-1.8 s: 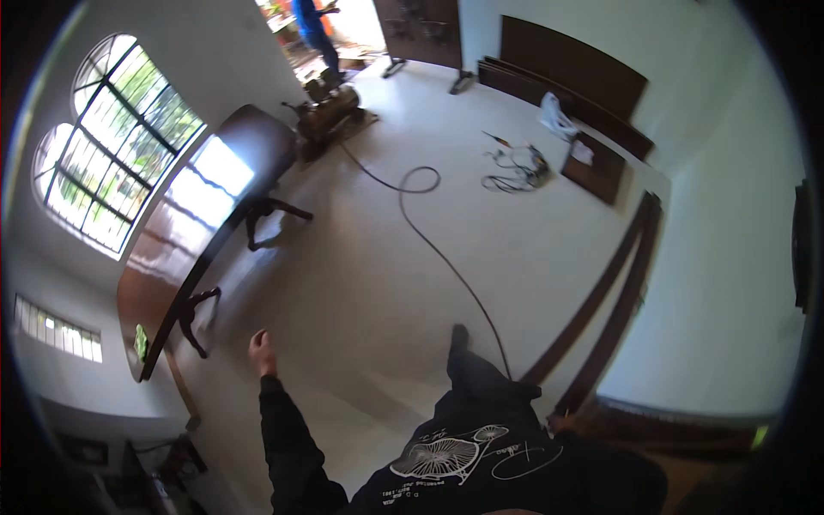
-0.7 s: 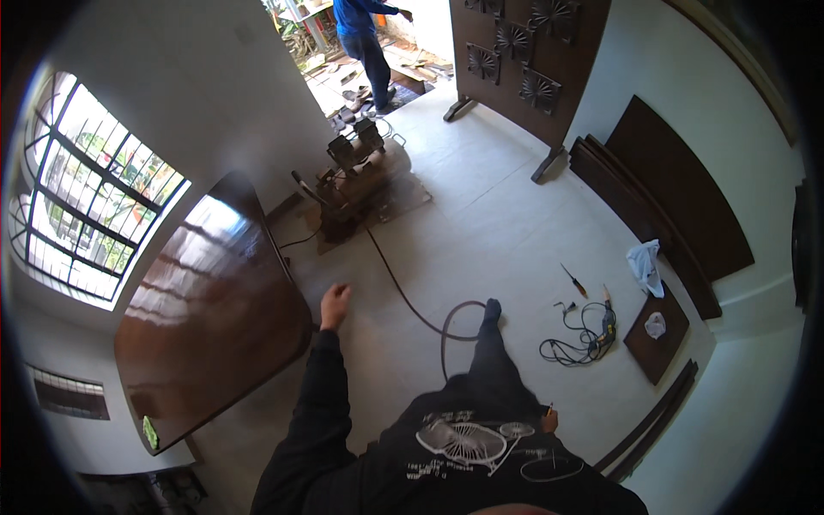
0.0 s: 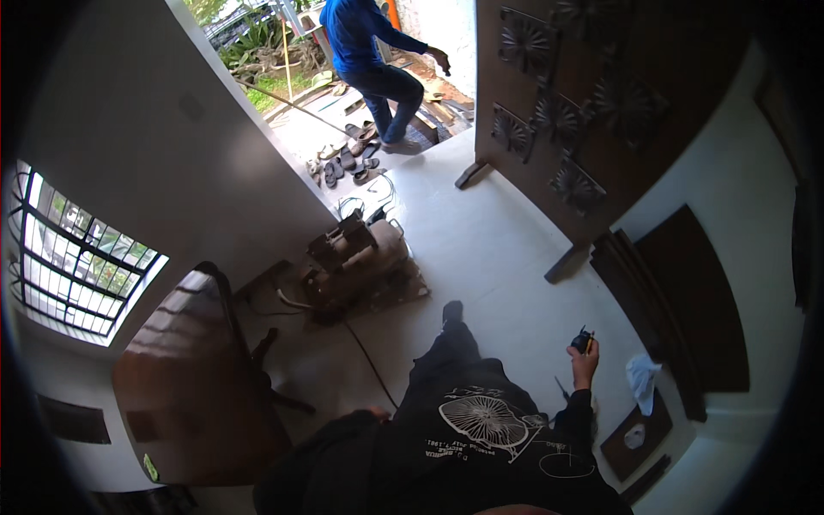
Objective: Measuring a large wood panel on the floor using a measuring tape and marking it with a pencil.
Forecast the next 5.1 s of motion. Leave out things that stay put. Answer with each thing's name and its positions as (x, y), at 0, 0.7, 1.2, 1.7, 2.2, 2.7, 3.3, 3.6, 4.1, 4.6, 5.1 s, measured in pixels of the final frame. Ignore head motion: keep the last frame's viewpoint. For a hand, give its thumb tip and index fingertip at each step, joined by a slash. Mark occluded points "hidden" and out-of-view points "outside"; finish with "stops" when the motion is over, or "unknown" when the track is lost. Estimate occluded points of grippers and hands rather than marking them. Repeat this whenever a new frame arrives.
large brown wood panel: (702, 290) (702, 290) (702, 290) (702, 290) (698, 301) (669, 302) (680, 296) (678, 318) (636, 360) (629, 418) (616, 451)
tape measure with green blade: (582, 341) (556, 248) (652, 281) (660, 224) (661, 220) (652, 238) (680, 247) (649, 279) (560, 372) (492, 477) (480, 494)
yellow pencil: (590, 344) (634, 316) (665, 293) (697, 353) (734, 328) (712, 338) (730, 360) (740, 375) (723, 405) (694, 442) (674, 462)
left hand: (392, 412)/(387, 416) (560, 229)/(566, 237) (646, 282)/(649, 285) (669, 220)/(665, 222) (672, 210)/(664, 215) (655, 235)/(652, 232) (685, 231)/(680, 235) (656, 255)/(650, 263) (559, 348)/(562, 353) (494, 456)/(498, 465) (482, 476)/(485, 481)
right hand: (567, 350)/(581, 341) (546, 254)/(564, 237) (656, 287)/(668, 282) (696, 341)/(691, 345) (732, 317)/(726, 321) (723, 330)/(716, 334) (731, 354)/(729, 359) (740, 365)/(733, 371) (717, 394)/(711, 396) (690, 437)/(682, 440) (669, 458)/(663, 466)

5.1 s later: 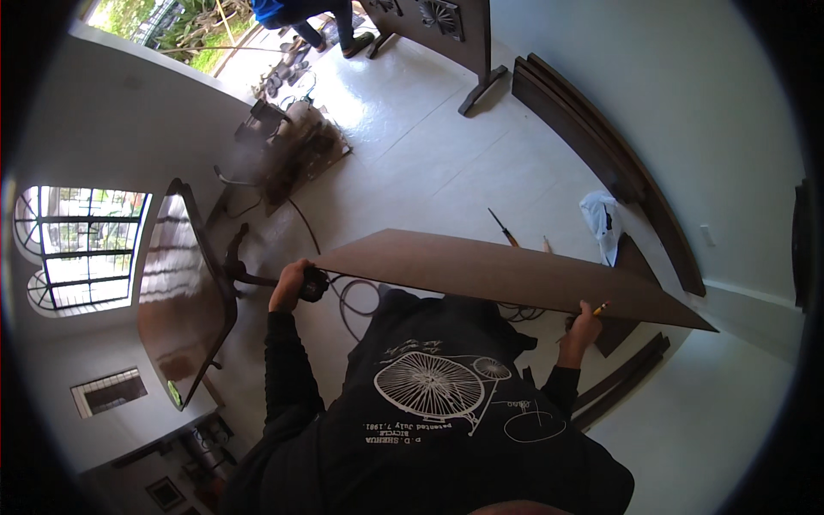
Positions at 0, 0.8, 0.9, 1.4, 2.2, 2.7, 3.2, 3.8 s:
large brown wood panel: (502, 273) (450, 244) (430, 234) (426, 209) (447, 193) (429, 186) (425, 192) (406, 195)
tape measure with green blade: (313, 285) (299, 260) (294, 253) (315, 257) (345, 249) (350, 230) (351, 243) (370, 220)
yellow pencil: (596, 312) (512, 287) (485, 279) (449, 256) (453, 265) (455, 255) (457, 258) (458, 228)
left hand: (307, 261)/(318, 272) (286, 242)/(296, 245) (283, 237)/(294, 237) (308, 241)/(315, 244) (341, 235)/(346, 239) (345, 217)/(351, 222) (349, 232)/(352, 235) (365, 216)/(367, 215)
right hand: (585, 302)/(578, 312) (509, 273)/(508, 282) (490, 262)/(491, 270) (458, 246)/(460, 250) (457, 253)/(458, 264) (456, 242)/(457, 251) (455, 259)/(459, 265) (467, 232)/(467, 228)

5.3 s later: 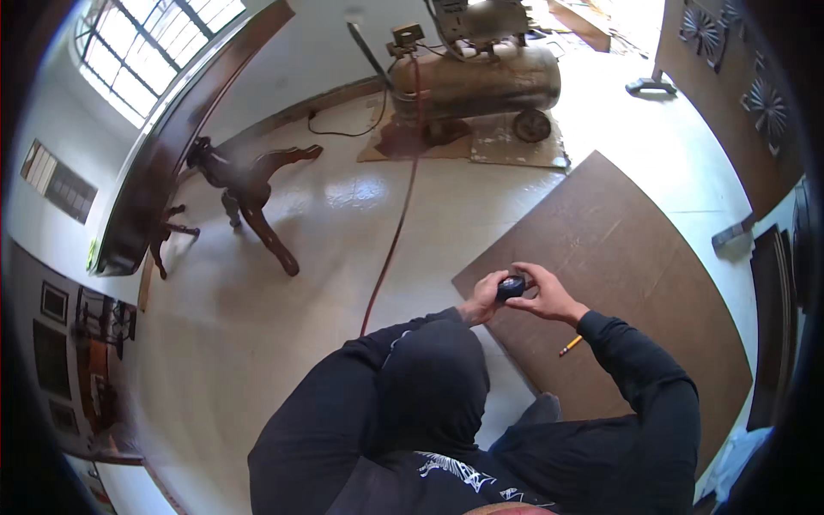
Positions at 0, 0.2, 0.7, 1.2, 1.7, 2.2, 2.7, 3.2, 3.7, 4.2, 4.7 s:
tape measure with green blade: (511, 287) (517, 299) (526, 302) (645, 226) (629, 197) (610, 196) (543, 223) (594, 217) (597, 215) (598, 205) (579, 189)
left hand: (502, 267)/(512, 272) (491, 275)/(511, 286) (504, 309)/(501, 315) (459, 293)/(451, 295) (466, 291)/(460, 288) (487, 274)/(512, 254) (485, 275)/(536, 244) (488, 273)/(538, 240) (529, 235)/(558, 216) (564, 214)/(573, 204) (575, 204)/(582, 194)
right hand: (511, 305)/(516, 263) (513, 313)/(507, 284) (517, 311)/(512, 297) (647, 226)/(653, 219) (629, 194)/(638, 193) (611, 200)/(623, 201) (596, 209)/(608, 212) (586, 218)/(600, 202) unknown

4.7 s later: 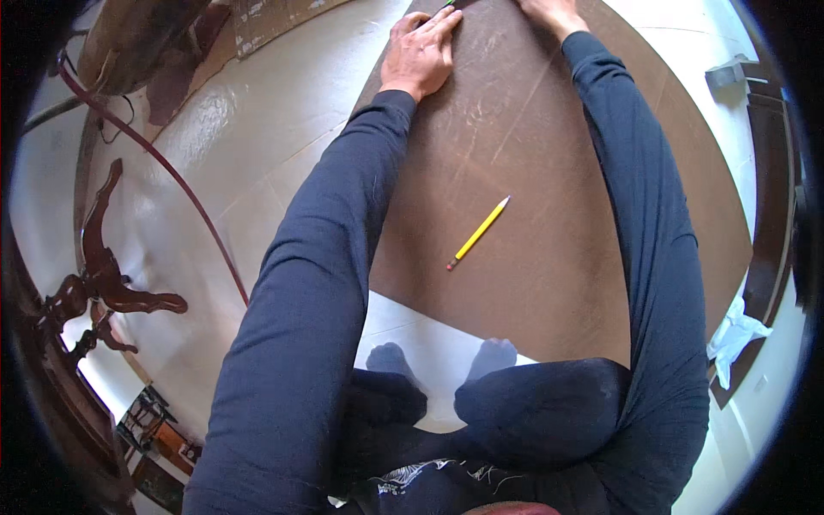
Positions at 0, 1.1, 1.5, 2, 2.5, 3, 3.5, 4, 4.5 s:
tape measure with green blade: (451, 5) (406, 79) (389, 111) (406, 82) outside outside outside outside outside
yellow pencil: (478, 233) (478, 233) (478, 233) (478, 233) (478, 233) (478, 233) (478, 233) (478, 233) (459, 248)
left hand: (450, 36)/(460, 14) (474, 7)/outside outside outside (477, 3)/outside outside outside (450, 7)/outside (452, 4)/outside
right hand: outside outside outside outside outside outside outside (489, 178)/(473, 148) (486, 243)/(489, 238)

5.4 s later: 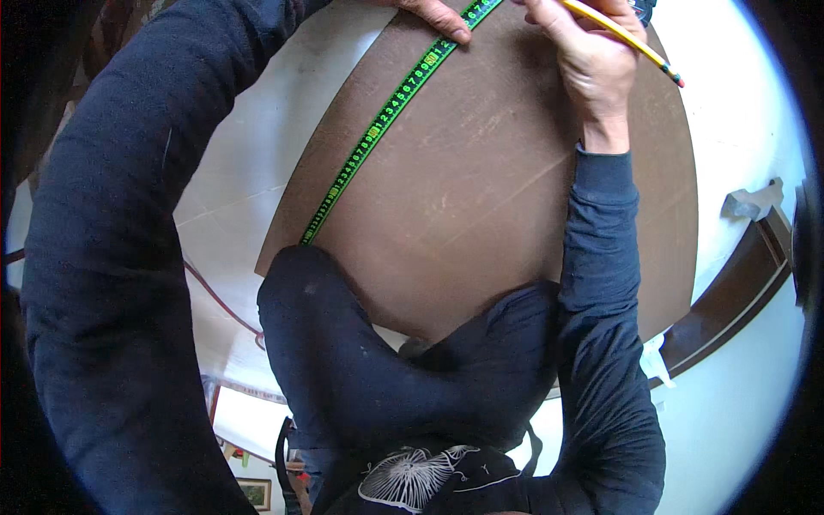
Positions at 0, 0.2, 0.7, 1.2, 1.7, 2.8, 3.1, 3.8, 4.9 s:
tape measure with green blade: (641, 10) (637, 13) (634, 23) (631, 19) (629, 14) outside outside outside outside
yellow pencil: (615, 31) (619, 47) (600, 45) (578, 45) (570, 45) (560, 7) (559, 9) (557, 4) (641, 64)
right hand: outside (542, 4)/(561, 3) (515, 3)/(530, 5) (497, 9)/(514, 12) (490, 8)/(512, 12) (488, 9)/outside (487, 10)/outside (486, 8)/outside (585, 24)/(581, 10)

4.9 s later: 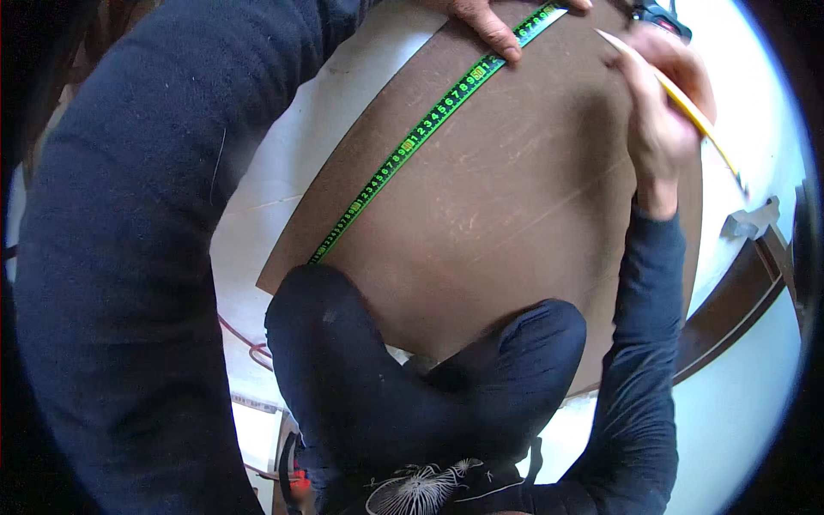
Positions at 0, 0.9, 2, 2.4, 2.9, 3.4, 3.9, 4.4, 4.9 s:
tape measure with green blade: (659, 22) (633, 10) (604, 151) (554, 183) (583, 264) (516, 349) (464, 350) (458, 362) (414, 368)
yellow pencil: (682, 103) (612, 263) (627, 231) (622, 283) (589, 350) (506, 344) (499, 345) (494, 363) (444, 356)
left hand: (517, 67)/outside (512, 18)/(488, 17) (465, 178)/(462, 156) (441, 192)/(444, 163) (502, 258)/(506, 242) (513, 329)/(516, 321) (509, 323)/(510, 309) (505, 339)/(508, 336) (493, 329)/(537, 315)
right hand: (634, 58)/(633, 45) (627, 258)/(634, 250) (636, 252)/(648, 242) (617, 299)/(625, 283) (575, 356)/(600, 348) (501, 352)/(525, 338) (475, 344)/(461, 342) (475, 357)/(455, 353) (427, 354)/(416, 359)

